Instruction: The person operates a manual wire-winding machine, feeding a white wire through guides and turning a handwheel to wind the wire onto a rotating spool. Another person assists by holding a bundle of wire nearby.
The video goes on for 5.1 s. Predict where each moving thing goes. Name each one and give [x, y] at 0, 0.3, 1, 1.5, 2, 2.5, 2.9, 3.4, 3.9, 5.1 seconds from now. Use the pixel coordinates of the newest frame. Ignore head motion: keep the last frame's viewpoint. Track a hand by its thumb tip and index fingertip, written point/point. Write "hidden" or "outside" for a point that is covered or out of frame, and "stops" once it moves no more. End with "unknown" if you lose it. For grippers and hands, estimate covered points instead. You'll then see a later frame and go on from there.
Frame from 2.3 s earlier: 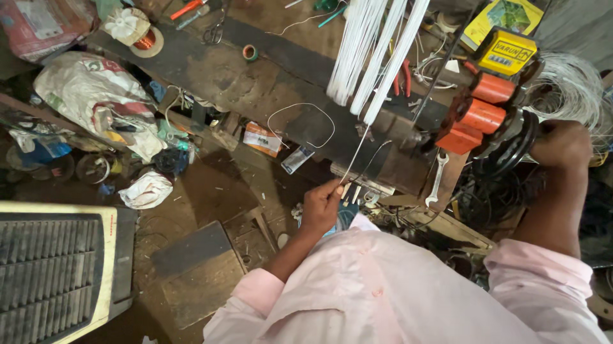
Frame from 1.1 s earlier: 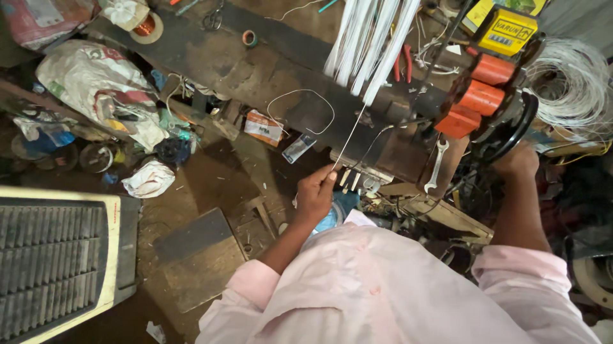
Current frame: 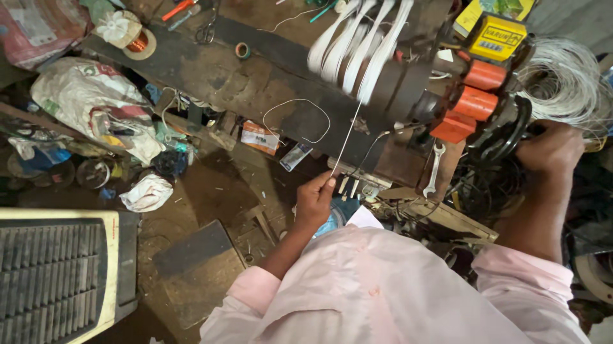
winding spool with white coils: [369, 50] [368, 52] [369, 54] [369, 43] [364, 54] [363, 55] [366, 52] [363, 59] [361, 62] [367, 45]
left hand: [334, 180]/[336, 170] [333, 181]/[336, 172] [332, 186]/[334, 178] [330, 192]/[331, 181] [330, 191]/[332, 181] [331, 183]/[333, 174] [334, 182]/[336, 172] [330, 186]/[333, 178] stops
right hand: [519, 130]/[530, 130] [522, 117]/[534, 116] [511, 106]/[522, 112] [484, 139]/[500, 136] [484, 156]/[505, 157] [511, 137]/[525, 137] [520, 125]/[534, 121] [504, 117]/[523, 111] [488, 131]/[506, 126] [502, 147]/[519, 142]

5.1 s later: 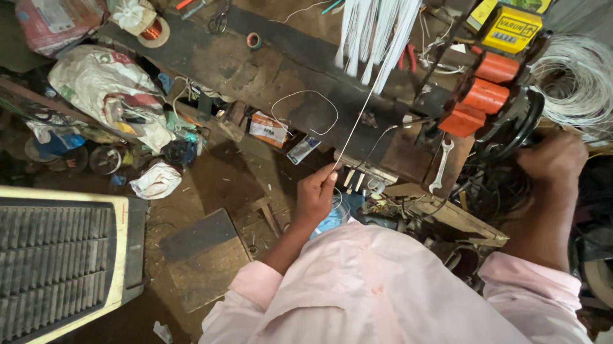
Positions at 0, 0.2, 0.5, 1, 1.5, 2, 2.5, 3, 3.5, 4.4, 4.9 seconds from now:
winding spool with white coils: [379, 38] [374, 45] [380, 31] [371, 45] [378, 26] [377, 34] [376, 35] [373, 46] [364, 50] [370, 41] [367, 55]
white wire strand: [351, 134] [350, 141] [354, 128] [347, 143] [350, 130] [350, 131] [347, 133] [347, 135] [347, 143] [341, 146] [310, 162]
left hand: [334, 175]/[337, 165] [338, 171]/[341, 161] [338, 174]/[341, 164] [334, 176]/[337, 168] [333, 175]/[337, 166] [333, 173]/[337, 164] [330, 175]/[334, 166] [333, 177]/[336, 168] [335, 180]/[338, 172] [316, 205]/[324, 196] [269, 229]/[280, 219]
right hand: [514, 146]/[532, 142] [521, 132]/[538, 130] [528, 125]/[543, 121] [524, 108]/[542, 106] [520, 104]/[536, 102] [518, 111]/[533, 105] [519, 107]/[532, 102] [513, 114]/[530, 102] [513, 109]/[531, 110] [507, 123]/[531, 115] [526, 114]/[542, 117]

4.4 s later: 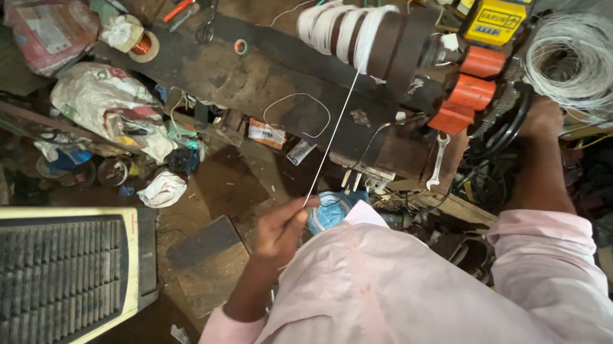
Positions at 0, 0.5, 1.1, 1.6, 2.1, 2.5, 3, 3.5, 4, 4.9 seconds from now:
black handwheel: [506, 121] [511, 120] [518, 117] [520, 120] [523, 122] [519, 112] [516, 108] [524, 105] [532, 113] [542, 113]
winding spool with white coils: [359, 36] [358, 51] [360, 47] [366, 66] [371, 84] [363, 58] [365, 45] [386, 7] [382, 33] [396, 18]
white wire strand: [327, 153] [297, 171] [302, 157] [283, 196] [298, 169] [304, 164] [306, 164] [319, 144] [324, 150] [333, 145]
left hand: [305, 214]/[314, 204] [260, 241]/[271, 230] [273, 223]/[276, 212] [266, 237]/[273, 227] [273, 237]/[278, 225] [283, 227]/[289, 217] [286, 223]/[293, 214] [300, 206]/[307, 197] [311, 194]/[316, 186] [319, 193]/[324, 183]
right hand: [506, 112]/[531, 101] [525, 100]/[543, 103] [522, 93]/[536, 97] unknown

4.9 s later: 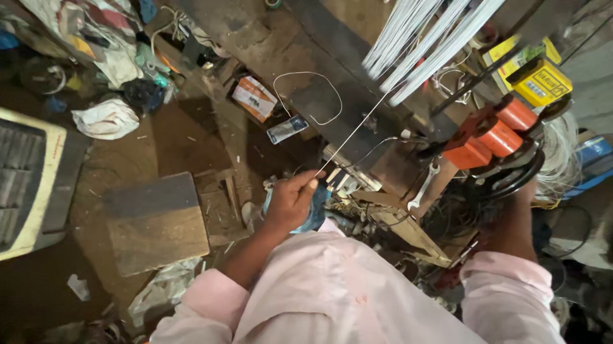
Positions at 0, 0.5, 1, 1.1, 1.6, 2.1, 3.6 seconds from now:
winding spool with white coils: [429, 40] [436, 41] [411, 66] [423, 58] [411, 66] [439, 47] [421, 57]
right hand: [492, 150]/[513, 144] [474, 185]/[496, 189] [516, 180]/[530, 185] [524, 175]/[536, 178] [509, 153]/[528, 153] [477, 168]/[499, 161] [496, 154]/[511, 153]

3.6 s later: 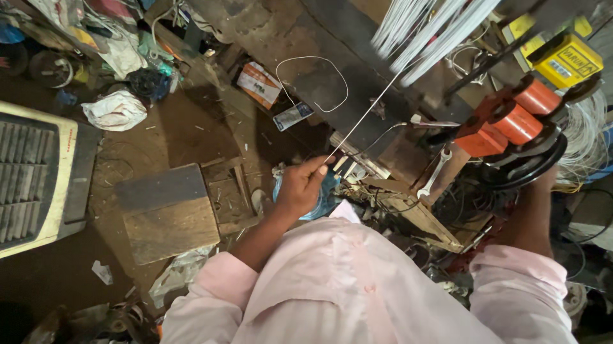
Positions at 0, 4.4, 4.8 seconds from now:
white wire strand: [356, 125] [342, 156] [349, 181]
left hand: [325, 167]/[330, 158] [321, 203]/[320, 201] [318, 221]/[322, 216]
right hand: [513, 136]/[530, 135] [475, 191]/[499, 182] [328, 214]/[327, 203]

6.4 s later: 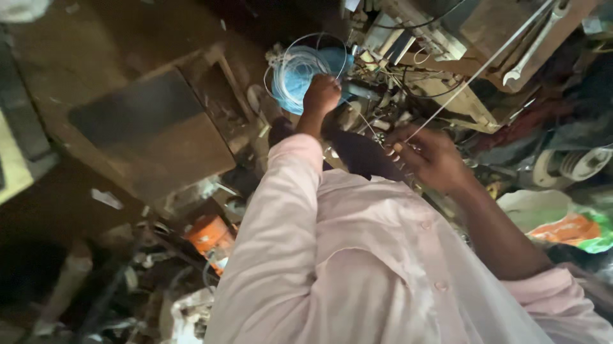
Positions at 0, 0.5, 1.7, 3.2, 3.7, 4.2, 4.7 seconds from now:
white wire strand: [436, 115] [451, 91] [418, 82] [381, 138] [364, 174] [371, 184] [373, 169]
left hand: [345, 84]/[343, 87] [321, 93]/[319, 90] [323, 128]/[311, 116] [322, 113]/[314, 114] [348, 118]/[345, 109] [333, 131]/[331, 127] [320, 114]/[320, 112]
right hand: [397, 148]/[390, 143] [421, 123]/[415, 122] [400, 123]/[392, 118] [364, 176]/[362, 160] [404, 236]/[395, 233] unknown

